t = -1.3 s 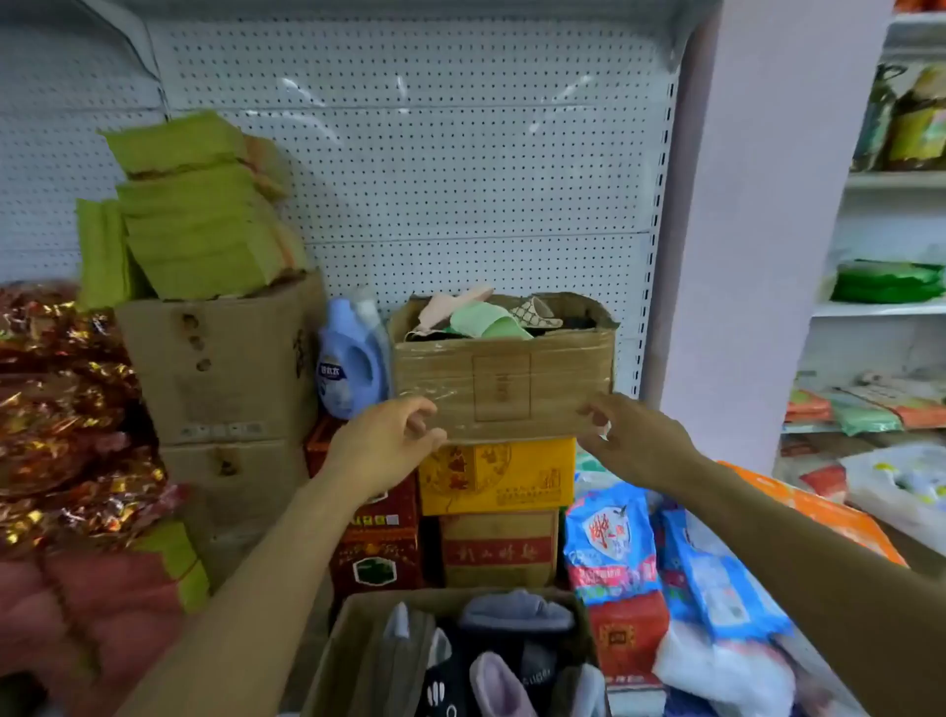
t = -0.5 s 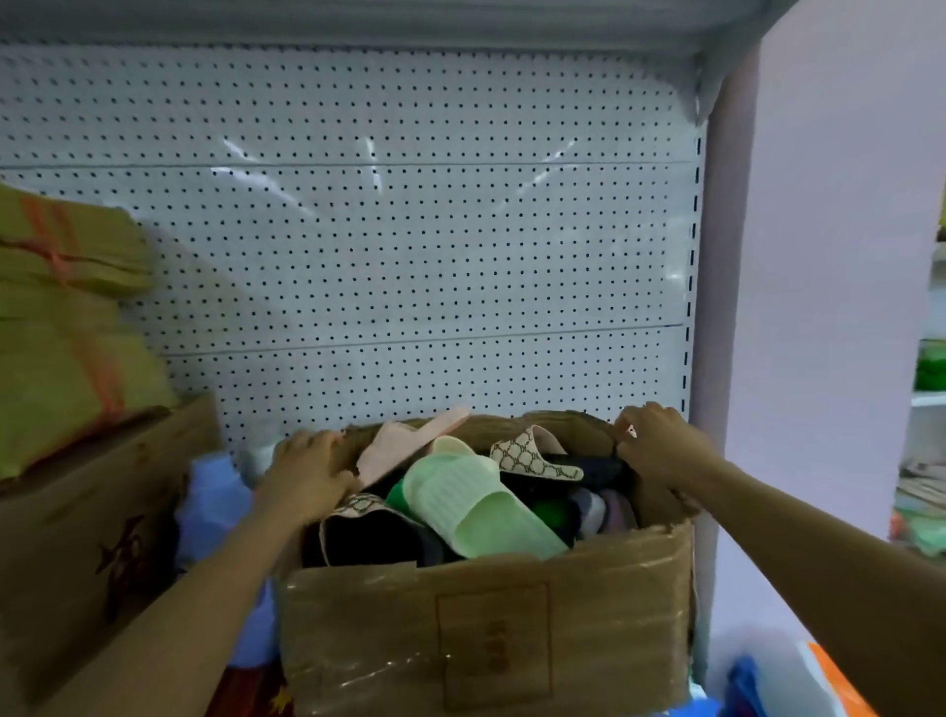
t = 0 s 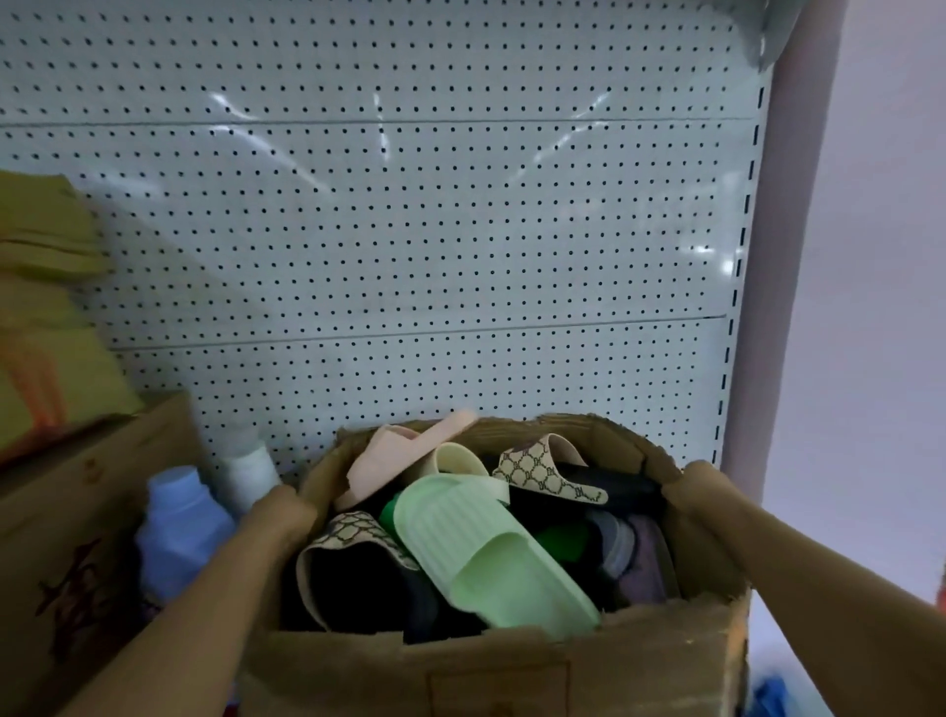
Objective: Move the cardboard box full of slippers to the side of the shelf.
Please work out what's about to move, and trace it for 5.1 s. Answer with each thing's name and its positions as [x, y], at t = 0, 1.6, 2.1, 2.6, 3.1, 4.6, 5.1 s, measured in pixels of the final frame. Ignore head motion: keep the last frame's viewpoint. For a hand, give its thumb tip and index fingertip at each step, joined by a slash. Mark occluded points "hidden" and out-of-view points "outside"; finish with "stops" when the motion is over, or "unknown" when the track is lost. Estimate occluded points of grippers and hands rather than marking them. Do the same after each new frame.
taped cardboard box of plastic slides: [495, 577] outside hidden hidden hidden hidden hidden
right hand: [674, 494]/[683, 494] outside unknown

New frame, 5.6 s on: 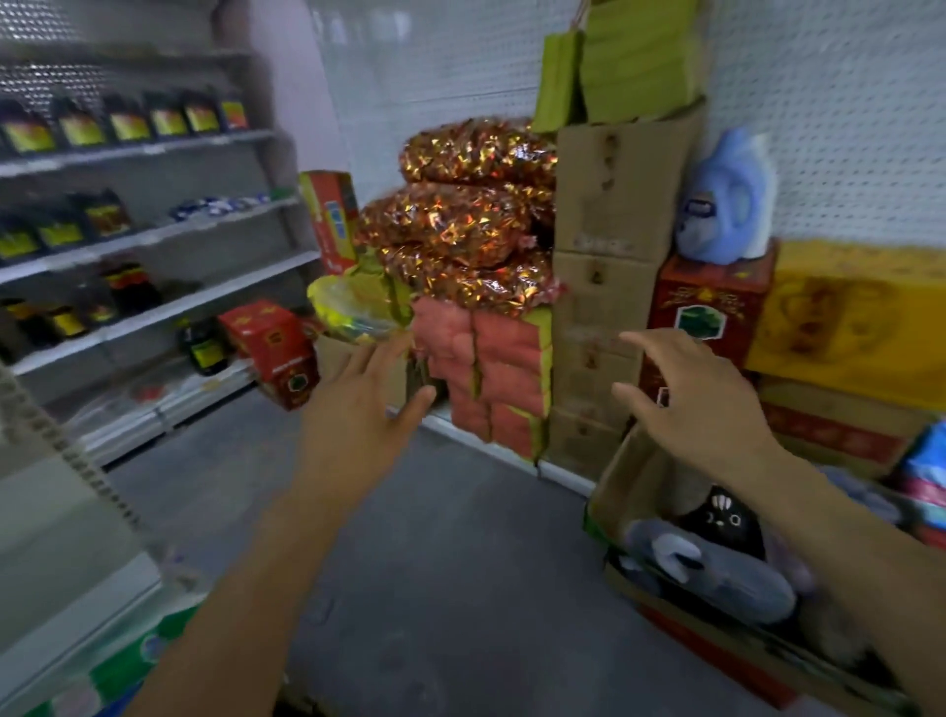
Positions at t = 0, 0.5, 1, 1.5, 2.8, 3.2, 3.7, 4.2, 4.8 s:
green-sided cardboard box of plush slippers: [746, 554] [746, 554] [746, 554] [746, 554] [749, 541] [750, 545] [749, 547] [748, 542] [750, 530]
gray ribbed slipper with white cuff: [709, 574] [709, 574] [709, 574] [709, 574] [708, 566] [729, 520] hidden hidden hidden
left hand: [427, 386]/[410, 334] [751, 381]/[729, 347] [770, 392]/[747, 371] [723, 432]/[698, 424] [729, 559]/[714, 565] [743, 495]/[732, 503] [709, 566]/[687, 578] [723, 613]/[733, 621] [757, 622]/[782, 636]
right hand: [614, 383]/[620, 335] [900, 367]/[893, 332] [877, 367]/[862, 349] [821, 379]/[808, 375] [775, 458]/[780, 466] [771, 458]/[771, 457] [765, 454]/[768, 462] [777, 452]/[786, 456] [774, 400]/[798, 398]

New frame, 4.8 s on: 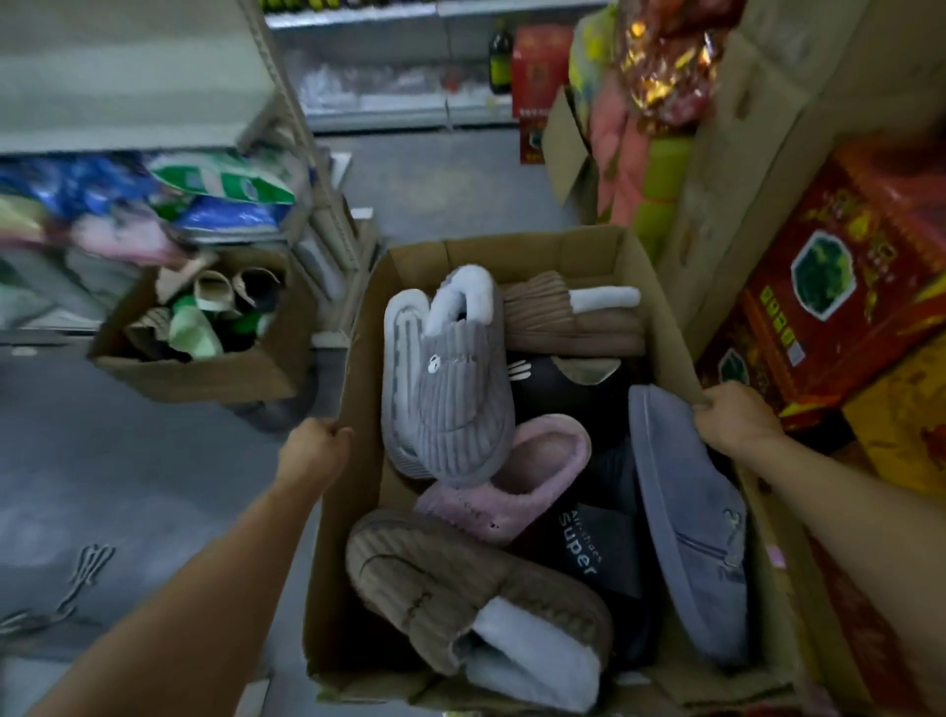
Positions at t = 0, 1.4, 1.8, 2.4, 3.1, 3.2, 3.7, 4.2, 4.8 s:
green-sided cardboard box of plush slippers: [544, 480] outside outside outside outside outside outside outside outside
left hand: [344, 431]/[342, 453] outside outside outside outside outside outside outside outside
right hand: [701, 411]/[713, 428] outside outside outside outside outside outside outside outside

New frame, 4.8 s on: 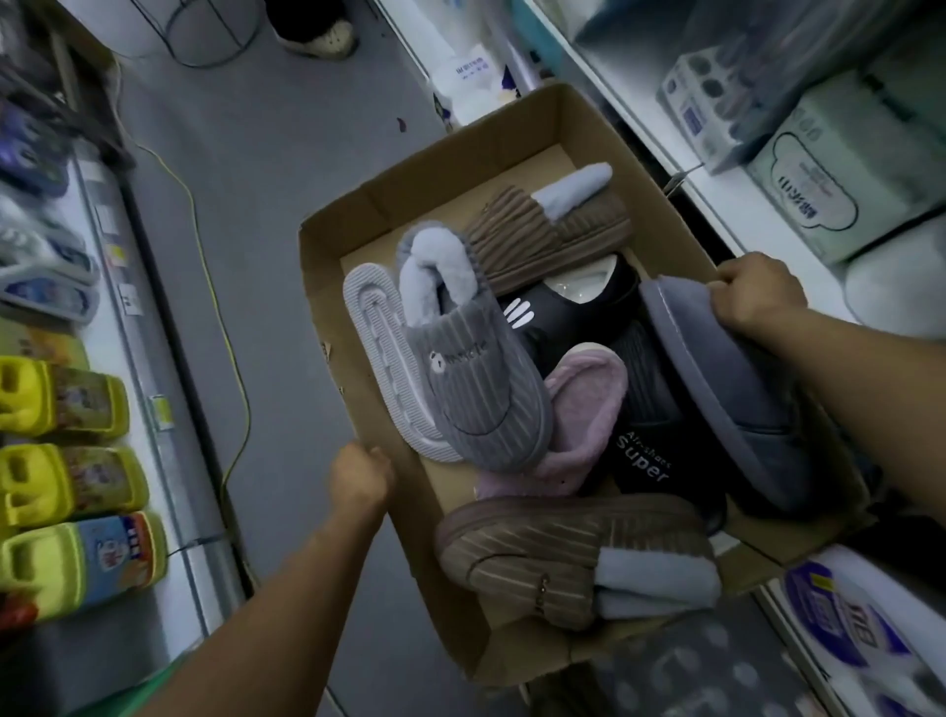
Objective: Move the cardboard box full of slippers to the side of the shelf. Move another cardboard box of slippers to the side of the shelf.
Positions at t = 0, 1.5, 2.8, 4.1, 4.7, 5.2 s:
green-sided cardboard box of plush slippers: [569, 392] [518, 593] hidden hidden hidden hidden
left hand: [371, 450]/[371, 460] [373, 665]/[381, 574] unknown
right hand: [720, 287]/[714, 291] [761, 711]/[757, 628] unknown

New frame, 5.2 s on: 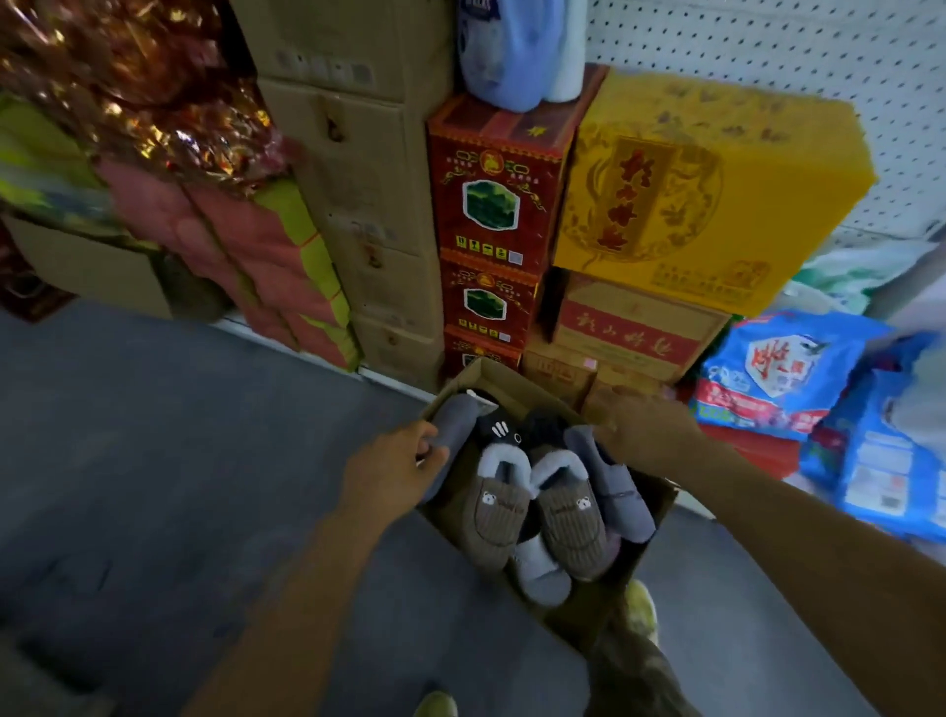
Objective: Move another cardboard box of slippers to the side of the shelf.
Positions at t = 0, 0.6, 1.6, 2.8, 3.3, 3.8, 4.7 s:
shallow brown cardboard box of plush slippers: [540, 495] [540, 495] [540, 495] [540, 495] [540, 495] [526, 483] [477, 509]
purple-gray slipper with rabbit design: [610, 483] [610, 480] [620, 459] [487, 424] hidden hidden hidden
brown ribbed bear slipper with white cuff: [495, 506] [501, 495] [527, 558] [522, 561] outside stops
left hand: [444, 445]/[439, 432] [522, 486]/[507, 480] [519, 504]/[520, 506] [515, 507]/[513, 502] [475, 494]/[473, 500] [452, 549]/[450, 554] [327, 710]/outside
right hand: [605, 427]/[600, 411] [601, 441]/[595, 433] [579, 435]/[594, 430] [518, 422]/[504, 420] [523, 424]/[508, 404] [572, 420]/[574, 413] [465, 380]/[464, 376]

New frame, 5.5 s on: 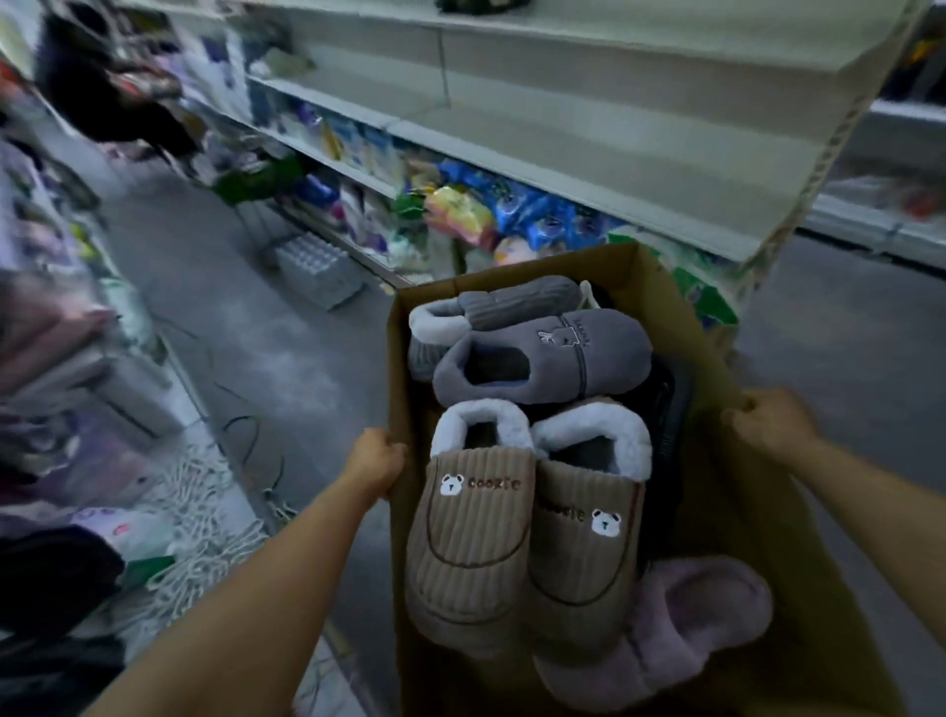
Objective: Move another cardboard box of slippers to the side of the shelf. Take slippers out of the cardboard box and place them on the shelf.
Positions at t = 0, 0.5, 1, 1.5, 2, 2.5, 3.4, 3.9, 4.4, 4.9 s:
shallow brown cardboard box of plush slippers: [599, 510] [454, 316] [334, 232] [297, 197] [290, 206] [314, 243] [324, 265] [309, 241] stops
left hand: [396, 451]/[395, 461] [289, 324]/[292, 327] [204, 235]/[206, 239] [195, 192]/[196, 191] [212, 200]/[214, 204] [247, 241]/[249, 244] [268, 257]/[268, 262] [264, 215]/[264, 220] [257, 131]/[259, 130] [257, 53]/[263, 42]
right hand: [729, 418]/[737, 433] [505, 235]/[508, 231] [368, 170]/[369, 173] [325, 143]/[327, 145] [315, 158]/[312, 154] [329, 199]/[332, 202] [339, 222]/[343, 223] [321, 198]/[324, 201] [290, 126]/[295, 125] [287, 67]/[299, 62]

